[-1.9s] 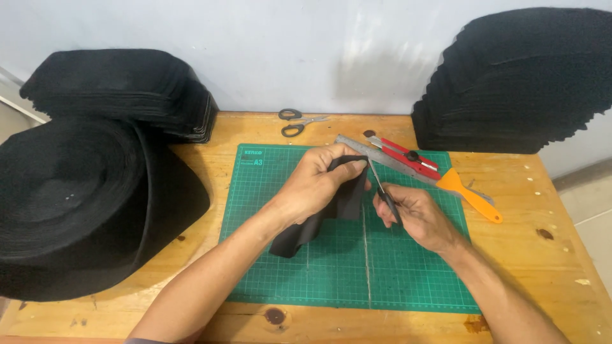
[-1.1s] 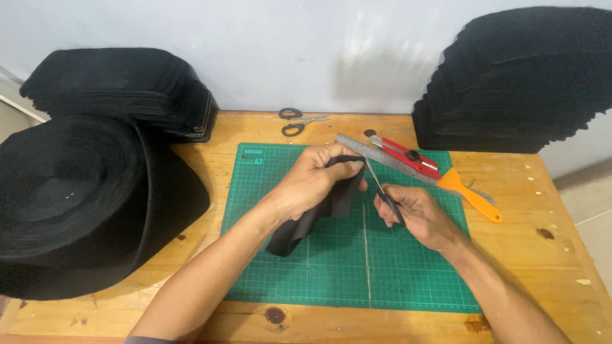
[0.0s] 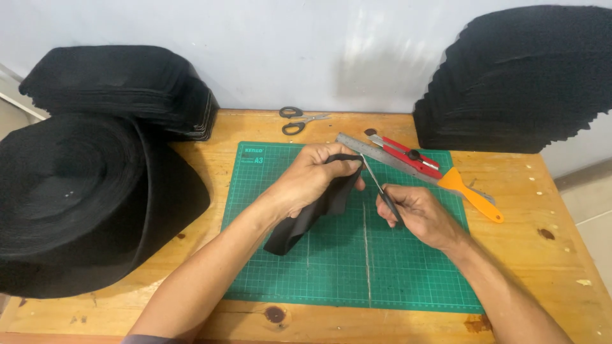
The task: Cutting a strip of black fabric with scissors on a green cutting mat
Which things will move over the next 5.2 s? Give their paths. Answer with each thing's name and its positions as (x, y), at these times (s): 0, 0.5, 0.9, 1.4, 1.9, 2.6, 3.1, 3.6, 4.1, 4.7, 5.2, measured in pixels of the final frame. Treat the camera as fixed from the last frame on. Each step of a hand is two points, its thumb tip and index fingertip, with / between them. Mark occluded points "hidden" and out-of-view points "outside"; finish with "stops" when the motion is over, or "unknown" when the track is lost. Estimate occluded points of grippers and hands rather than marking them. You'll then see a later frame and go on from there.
black fabric strip: (320, 207) (319, 206) (319, 208) (317, 207) (323, 204) (332, 205) (344, 213) (342, 217) (343, 218) (347, 224) (332, 207)
large black-handled scissors: (381, 189) (380, 189) (380, 189) (380, 190) (391, 182) (401, 173) (413, 157) (418, 153) (407, 162) (401, 170) (397, 175)
left hand: (360, 166)/(367, 169) (360, 165)/(367, 169) (359, 166)/(367, 167) (359, 166)/(366, 169) (359, 160)/(363, 159) (355, 153)/(357, 156) (369, 179)/(367, 173) (362, 189)/(365, 183) (367, 191)/(369, 180) (378, 187)/(378, 184) (360, 157)/(361, 155)
right hand: (377, 205)/(387, 222) (375, 205)/(386, 222) (375, 205)/(384, 222) (376, 206)/(387, 223) (391, 196)/(393, 214) (395, 187)/(391, 197) (398, 181)/(415, 160) (404, 168)/(412, 162) (392, 179)/(411, 162) (381, 188)/(404, 170) (386, 189)/(386, 196)

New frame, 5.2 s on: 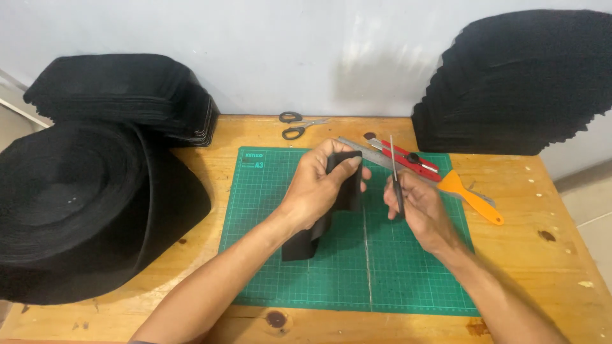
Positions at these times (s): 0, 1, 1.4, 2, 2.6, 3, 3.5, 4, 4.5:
black fabric strip: (332, 210) (329, 214) (328, 213) (326, 214) (324, 214) (323, 214) (322, 213) stops
large black-handled scissors: (396, 178) (380, 191) stops
left hand: (359, 160)/(360, 159) (363, 167)/(367, 169) (362, 168)/(365, 168) stops
right hand: (386, 192)/(385, 199) (377, 206)/(384, 223) (376, 205)/(383, 223) (374, 207)/(385, 228) stops

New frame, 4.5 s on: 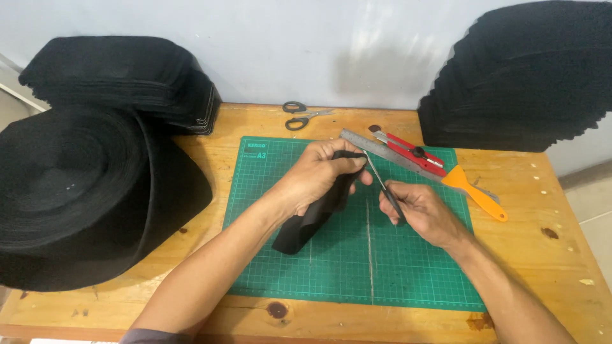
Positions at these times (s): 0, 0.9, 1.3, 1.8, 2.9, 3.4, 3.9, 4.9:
left hand: (364, 163)/(368, 164) (359, 163)/(365, 163) (378, 156)/(379, 159) (373, 158)/(376, 156) (357, 167)/(362, 166) stops
right hand: (379, 204)/(388, 219) (390, 197)/(400, 215) (385, 194)/(390, 211) (375, 199)/(384, 220) (377, 209)/(389, 225) stops

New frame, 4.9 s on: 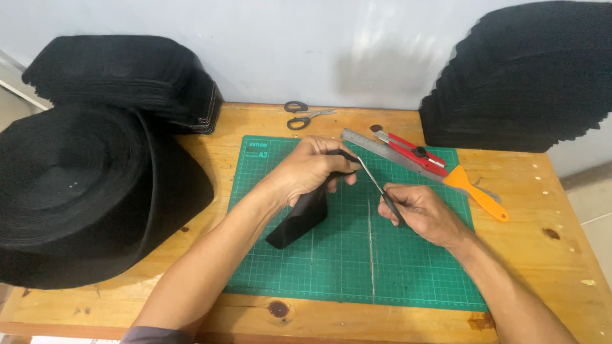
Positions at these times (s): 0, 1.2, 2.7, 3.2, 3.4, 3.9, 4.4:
black fabric strip: (312, 202) (328, 200) (343, 215) (343, 215) (343, 215) (343, 215) (364, 188)
large black-handled scissors: (382, 191) (394, 176) (400, 161) (396, 163) (397, 161) (412, 150) (449, 134)
left hand: (355, 167)/(360, 166) (362, 148)/(361, 148) (367, 282)/(448, 294) unknown
right hand: (377, 206)/(394, 225) (388, 191)/(388, 209) (391, 185)/(406, 167) (388, 185)/(400, 167) (388, 184)/(402, 166) (399, 176)/(414, 157) (424, 159)/(451, 147)

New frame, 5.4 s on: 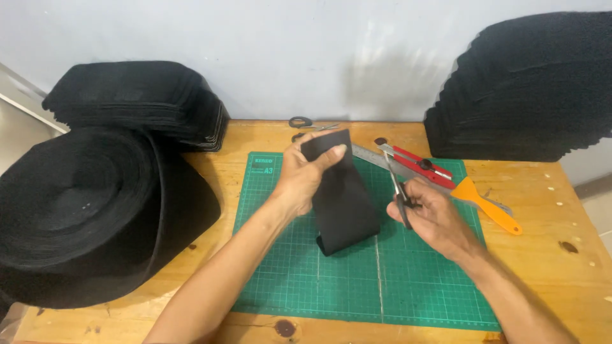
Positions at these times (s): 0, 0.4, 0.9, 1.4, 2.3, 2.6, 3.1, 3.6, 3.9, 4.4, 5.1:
black fabric strip: (342, 201) (347, 218) (344, 241) (349, 245) (361, 250) (364, 252) (360, 250) (356, 249) (357, 248) (361, 250) (352, 249)
large black-handled scissors: (397, 188) (394, 196) stops
left hand: (343, 150)/(335, 138) (370, 171)/(358, 162) (370, 170)/(354, 164) (370, 170)/(356, 166) (381, 178)/(366, 174) stops
right hand: (391, 211)/(397, 208) (384, 211)/(396, 224) (383, 214)/(395, 227) (381, 213)/(394, 226) (382, 214)/(382, 226) (380, 210)/(378, 224) (384, 214)/(382, 226) (386, 212)/(385, 227) (382, 214)/(382, 226) stops

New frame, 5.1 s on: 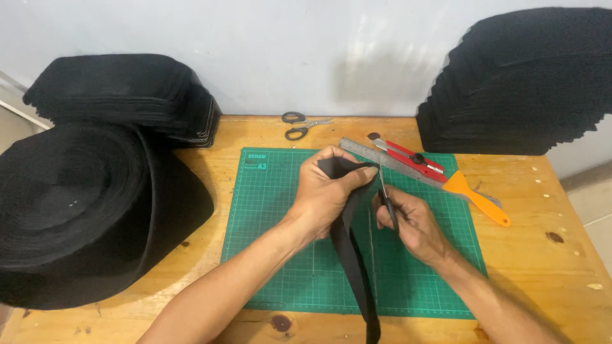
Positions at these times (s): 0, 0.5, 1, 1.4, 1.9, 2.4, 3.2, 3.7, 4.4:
black fabric strip: (346, 244) (329, 239) (316, 234) (307, 231) (304, 229) (301, 228) stops
left hand: (375, 170)/(360, 165) (370, 173)/(359, 163) (366, 176)/(356, 165) (364, 178)/(354, 165) (362, 177)/(354, 164) (359, 177)/(351, 163) (358, 178)/(351, 165) (355, 178)/(350, 165) (353, 170)/(345, 158)
right hand: (375, 205)/(373, 219) (376, 209)/(375, 222) (374, 212)/(378, 224) (372, 215)/(379, 229) (373, 216)/(379, 230) (376, 217)/(382, 232) (372, 220)/(384, 237) (373, 219)/(385, 234) (372, 219)/(389, 233)

